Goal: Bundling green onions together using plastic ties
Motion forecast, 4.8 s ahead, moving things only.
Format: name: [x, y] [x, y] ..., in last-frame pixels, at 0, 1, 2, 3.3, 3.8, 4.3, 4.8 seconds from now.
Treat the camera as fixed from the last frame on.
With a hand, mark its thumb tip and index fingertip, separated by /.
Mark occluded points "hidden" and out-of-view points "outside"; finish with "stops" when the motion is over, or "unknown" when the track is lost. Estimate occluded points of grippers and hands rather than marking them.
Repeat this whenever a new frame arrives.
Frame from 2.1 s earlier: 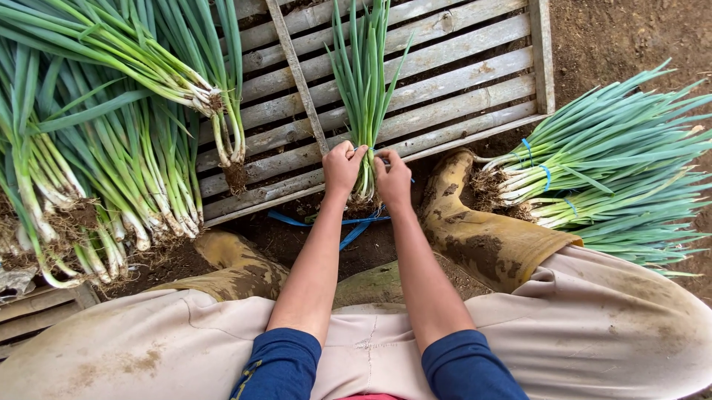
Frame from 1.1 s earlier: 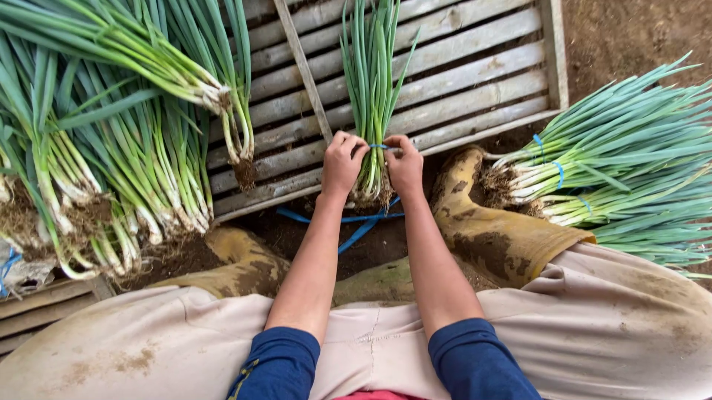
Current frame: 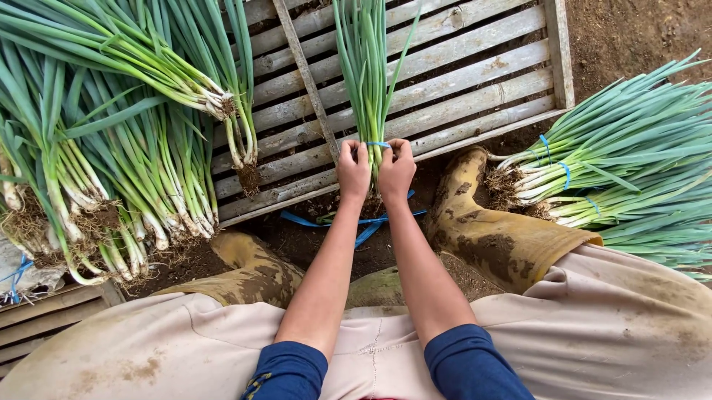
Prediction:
thin blue plastic tie: [376, 144] [372, 122] [374, 127] [375, 128] [376, 133] stops
left hand: [361, 143]/[361, 149] [360, 125]/[360, 128] [357, 130]/[356, 133] [357, 136]/[357, 138] [353, 137]/[353, 140] [349, 138]/[348, 138] [340, 131]/[339, 130]
right hand: [390, 148]/[388, 146] [381, 129]/[381, 127] [390, 135]/[393, 135] [393, 139]/[394, 131] [400, 137]/[398, 139] [417, 130]/[419, 129] [425, 123]/[427, 121]

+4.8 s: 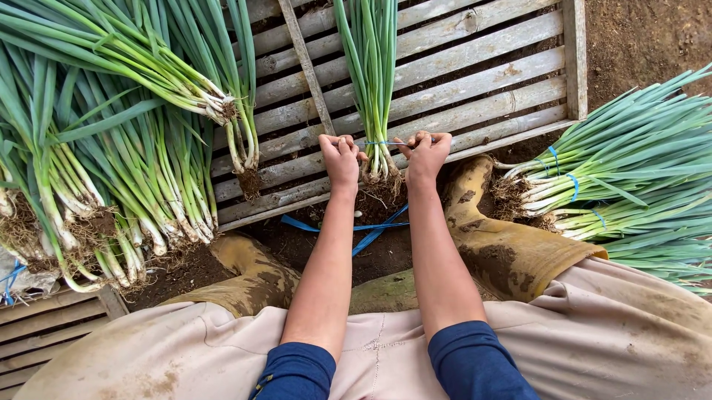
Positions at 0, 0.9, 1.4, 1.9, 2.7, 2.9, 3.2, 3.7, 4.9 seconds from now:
left hand: [341, 138]/[340, 138] [356, 128]/[359, 135] [374, 137]/[374, 141] [371, 134]/[372, 138] [372, 140]/[368, 141] [375, 139]/[367, 143] [373, 138]/[366, 144] [373, 139]/[366, 141] [371, 145]/[362, 149]
right hand: [429, 133]/[431, 131] [435, 123]/[439, 120] [397, 138]/[395, 143] [382, 149]/[379, 145] [387, 152]/[386, 150] [380, 149]/[386, 149] [385, 148]/[388, 146] [389, 144]/[387, 143] [382, 144]/[381, 140]

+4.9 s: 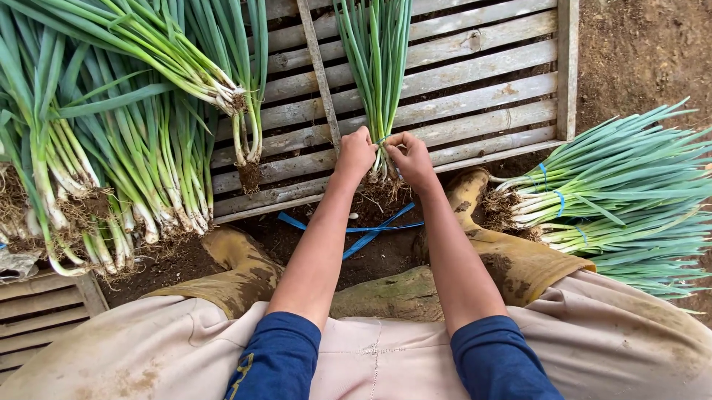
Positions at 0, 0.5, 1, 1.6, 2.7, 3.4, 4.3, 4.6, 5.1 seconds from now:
thin blue plastic tie: [380, 144] [378, 145] [375, 146] [364, 144] [385, 142] [398, 136] [389, 141] [393, 132] [393, 133]
left hand: [377, 147]/[368, 150] [378, 147]/[369, 150] [375, 145]/[367, 150] [362, 149]/[360, 154] [382, 128]/[383, 132] [383, 144]/[387, 143] stops

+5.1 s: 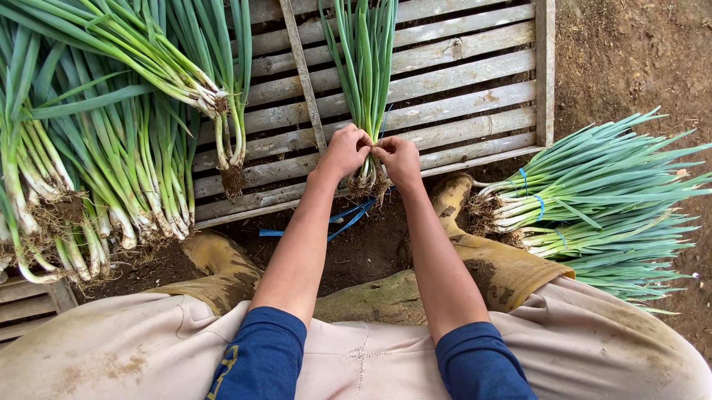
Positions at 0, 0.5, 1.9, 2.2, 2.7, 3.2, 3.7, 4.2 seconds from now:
thin blue plastic tie: [378, 138] [371, 148] stops
left hand: [369, 148]/[368, 148] [370, 148]/[367, 149] [360, 143]/[361, 146] [352, 149]/[356, 150] [353, 150]/[356, 149] [370, 152]/[369, 140] [373, 153]/[372, 147] [370, 147]/[369, 146]
right hand: [369, 151]/[371, 146] [373, 148]/[377, 149] [374, 148]/[374, 153] [377, 151]/[377, 153] [376, 151]/[379, 152] [376, 147]/[382, 145] [391, 135]/[398, 133] [375, 154]/[377, 143]

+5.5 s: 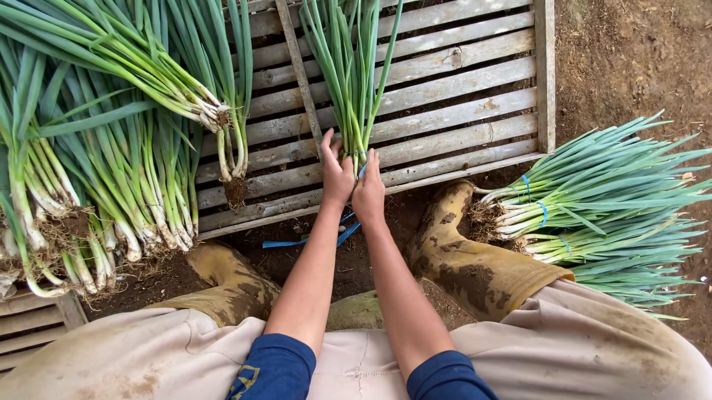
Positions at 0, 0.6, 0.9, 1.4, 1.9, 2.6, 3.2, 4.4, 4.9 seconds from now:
thin blue plastic tie: [360, 170] [362, 159] [362, 154] [360, 156] [358, 158] [361, 153] [368, 159] [360, 159] [360, 161]
left hand: [348, 159]/[331, 129] [352, 154]/[352, 152] [354, 160]/[356, 146] [341, 199]/[344, 167] [344, 163]/[351, 149] [346, 154]/[347, 155] [357, 154]/[355, 153] [328, 151]/[330, 155] [335, 146]/[335, 149]
right hand: [364, 175]/[372, 148] [364, 161]/[368, 146] [361, 159]/[366, 145] [356, 159]/[361, 150] [357, 164]/[359, 155] [363, 158]/[362, 154] [374, 159]/[376, 163] [395, 157]/[396, 161] [389, 159]/[389, 162]

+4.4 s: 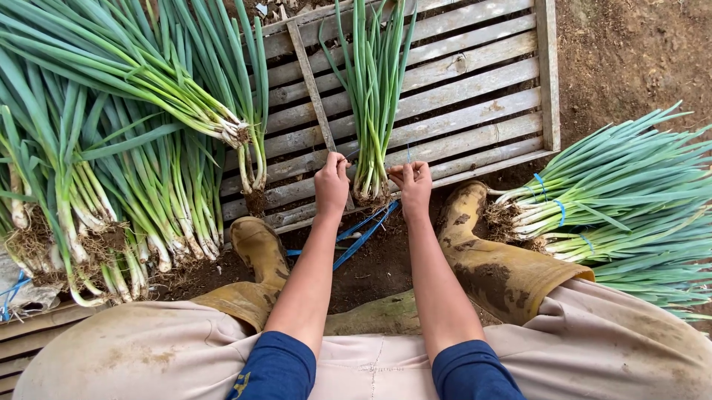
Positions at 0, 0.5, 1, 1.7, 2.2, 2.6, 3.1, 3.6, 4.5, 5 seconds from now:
small bunch of green onions: [374, 111] [373, 114] [373, 114] [379, 109] [385, 106] [394, 108] [396, 105] [394, 111] stops
left hand: [341, 161]/[343, 164] [348, 155]/[348, 159] [357, 171]/[360, 175] [378, 174]/[375, 175] [370, 167]/[368, 168] [370, 165]/[370, 165] [384, 163]/[385, 162] [376, 174]/[382, 170] [372, 169]/[381, 177] [362, 170]/[368, 170]
right hand: [407, 163]/[408, 167] [401, 165]/[402, 168] [397, 173]/[395, 179] [383, 164]/[382, 167] [376, 165]/[375, 169] [380, 168]/[383, 166] [379, 170]/[375, 166] [382, 176]/[383, 173] [382, 174]/[383, 179] [387, 178]/[385, 180]

